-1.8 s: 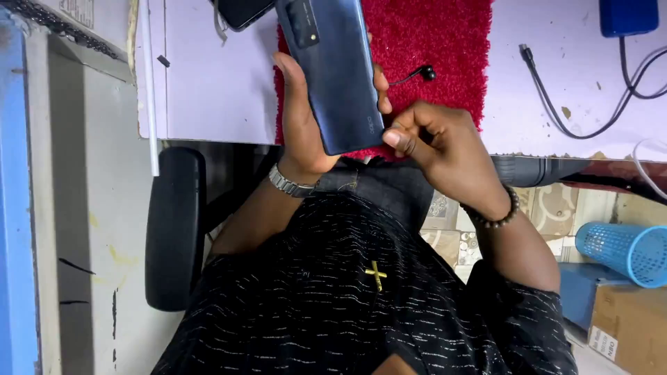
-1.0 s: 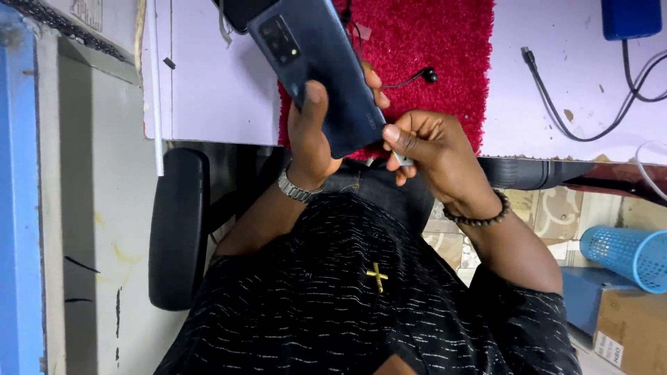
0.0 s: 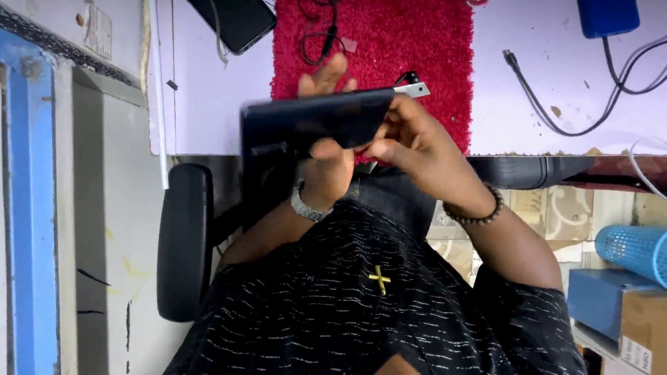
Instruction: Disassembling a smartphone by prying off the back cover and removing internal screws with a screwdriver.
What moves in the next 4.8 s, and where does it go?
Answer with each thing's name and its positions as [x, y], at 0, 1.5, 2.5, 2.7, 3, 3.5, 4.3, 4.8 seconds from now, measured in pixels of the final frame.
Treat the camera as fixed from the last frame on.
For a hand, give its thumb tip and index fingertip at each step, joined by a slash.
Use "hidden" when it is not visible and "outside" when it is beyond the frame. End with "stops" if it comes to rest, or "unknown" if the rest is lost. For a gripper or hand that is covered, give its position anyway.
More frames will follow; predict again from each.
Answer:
smartphone body: [316, 123] [385, 87] [390, 97] [392, 103] [391, 104] [384, 93] [399, 111] [406, 117]
dark blue phone back cover: [316, 123] [389, 87] [395, 97] [397, 103] [395, 104] [387, 93] [404, 111] [412, 117]
left hand: [323, 153]/[307, 78] [379, 117]/[386, 58] [384, 138]/[406, 108] [383, 141]/[393, 88] [374, 144]/[383, 77] [367, 135]/[383, 71] [381, 153]/[392, 81] [391, 171]/[397, 94]
right hand: [369, 148]/[362, 106] [385, 93]/[397, 56] [392, 108]/[402, 76] [401, 112]/[403, 78] [406, 119]/[404, 84] [380, 108]/[389, 93] [406, 122]/[430, 96] [428, 135]/[456, 113]

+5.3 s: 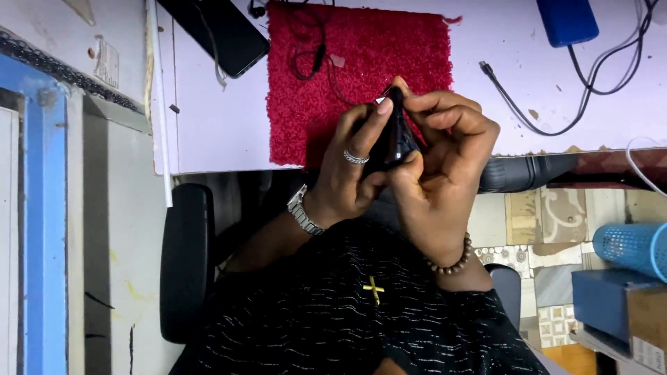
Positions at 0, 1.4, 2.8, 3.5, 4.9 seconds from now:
smartphone body: [395, 130] [373, 120] [361, 121] [350, 119] [341, 121]
dark blue phone back cover: [400, 130] [385, 126] [374, 148] [370, 155] [369, 163]
left hand: [383, 181]/[384, 108] [353, 151]/[359, 84] [331, 103]/[368, 86] [320, 111]/[370, 96] [303, 102]/[365, 97]
right hand: [413, 143]/[436, 126] [391, 121]/[394, 139] [400, 114]/[409, 104] [405, 128]/[417, 126] [413, 140]/[423, 135]

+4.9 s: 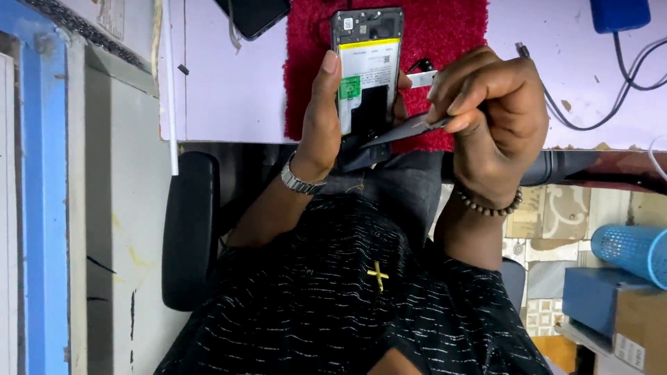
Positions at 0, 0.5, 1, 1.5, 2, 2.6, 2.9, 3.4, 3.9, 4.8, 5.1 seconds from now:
smartphone body: [367, 85] [368, 85] [335, 72] [311, 106] [431, 111] [441, 93] [447, 95] [459, 97] stops
dark blue phone back cover: [398, 133] [402, 135] [360, 72] [323, 78] [441, 77] [447, 76] [433, 85] [456, 81] stops
left hand: [329, 59]/[395, 61] [330, 58]/[396, 51] [300, 65]/[328, 33] [313, 102]/[332, 62] [370, 131]/[265, 83] [430, 91]/[435, 49] [459, 87]/[452, 56] [455, 101]/[453, 60] [462, 112]/[458, 64] [443, 99]/[457, 65] [443, 102]/[456, 66]
right hand: [454, 109]/[464, 105] [461, 109]/[469, 100] [352, 136]/[422, 55] [347, 129]/[393, 59] [464, 82]/[434, 63] [465, 94]/[473, 39] [457, 71]/[465, 36] [450, 72]/[474, 35] [456, 76]/[476, 35] [463, 97]/[479, 34] [462, 98]/[479, 36]

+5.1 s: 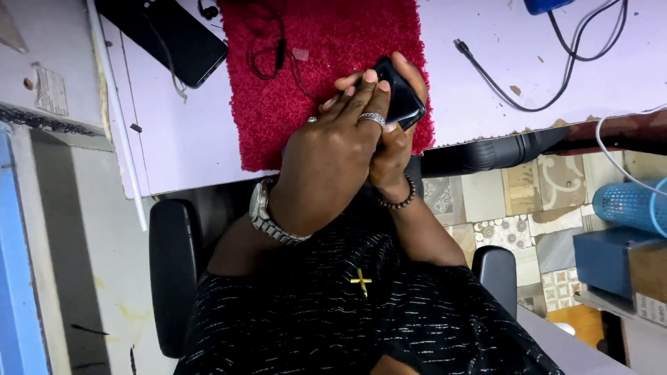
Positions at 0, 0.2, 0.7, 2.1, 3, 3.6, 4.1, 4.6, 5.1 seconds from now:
smartphone body: [394, 119] [393, 119] [387, 126] [379, 138] [369, 137] stops
dark blue phone back cover: [393, 99] [393, 99] [394, 101] [389, 104] [379, 98] [379, 92] [376, 86] [375, 84] [379, 81]
left hand: [381, 122]/[386, 86] [380, 124]/[385, 88] [382, 126]/[386, 89] [372, 125]/[384, 90] [356, 116]/[372, 88] [336, 113]/[355, 112] [333, 100]/[353, 91] [330, 98]/[364, 79] [340, 90]/[371, 69]
right hand: [391, 119]/[396, 58] [389, 119]/[397, 58] [392, 123]/[396, 66] [387, 130]/[401, 74] stops

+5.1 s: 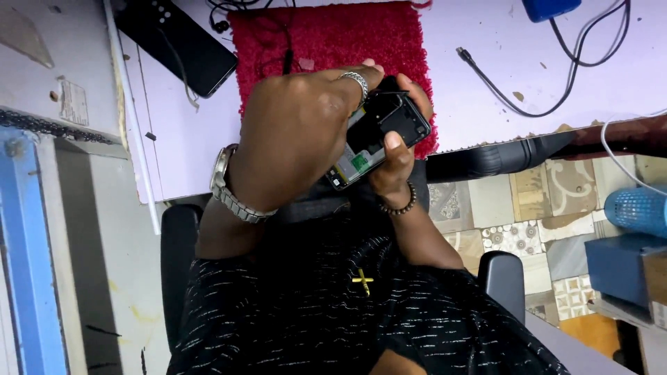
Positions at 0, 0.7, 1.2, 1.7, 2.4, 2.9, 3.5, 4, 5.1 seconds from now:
smartphone body: [373, 139] [372, 139] [374, 140] [383, 138] [350, 129] [332, 131] stops
dark blue phone back cover: [381, 87] [380, 88] [380, 89] [342, 12] [293, 137] [317, 152] [331, 151] [325, 161] [328, 155]
left hand: [344, 97]/[374, 77] [335, 95]/[340, 113] [340, 91]/[341, 112] [240, 21]/[291, 72] [277, 124]/[288, 91] [310, 143]/[325, 117] [335, 143]/[332, 154] [329, 138]/[349, 125] [333, 144]/[343, 124]
right hand: [394, 137]/[404, 82] [390, 139]/[404, 88] [390, 139]/[403, 87] [395, 130]/[403, 79] [367, 84]/[388, 51] [381, 78]/[387, 64] [348, 96]/[356, 102] [458, 33]/[450, 37] [360, 116]/[364, 115]

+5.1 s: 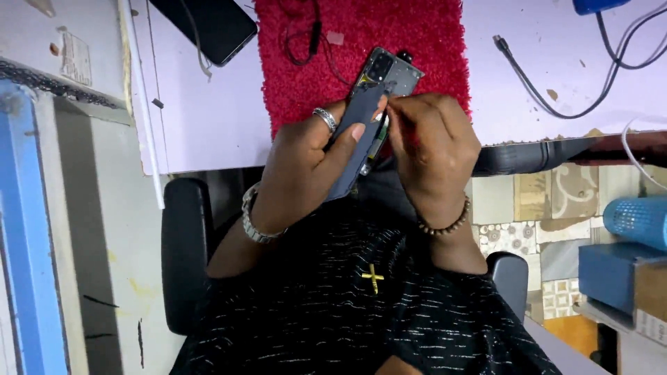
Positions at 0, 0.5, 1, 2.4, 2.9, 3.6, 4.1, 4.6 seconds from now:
smartphone body: [379, 109] [379, 109] [379, 109] [379, 109] [379, 109] [379, 109] [376, 92] [369, 86]
dark blue phone back cover: [352, 141] [340, 142] [357, 142] [378, 124] [245, 41] [252, 101] stops
left hand: [359, 130]/[370, 109] [347, 126]/[358, 108] [360, 132]/[370, 106] [378, 139]/[381, 94] [227, 64]/[226, 26] [386, 148]/[337, 91] [386, 145]/[355, 82] [356, 161]/[368, 125]
right hand: [390, 101]/[395, 101] [511, 67]/[500, 50] [382, 110]/[387, 110] [402, 110]/[406, 120] [524, 64]/[554, 70] [401, 113]/[418, 93] [397, 129]/[418, 85] [429, 81]/[425, 67]

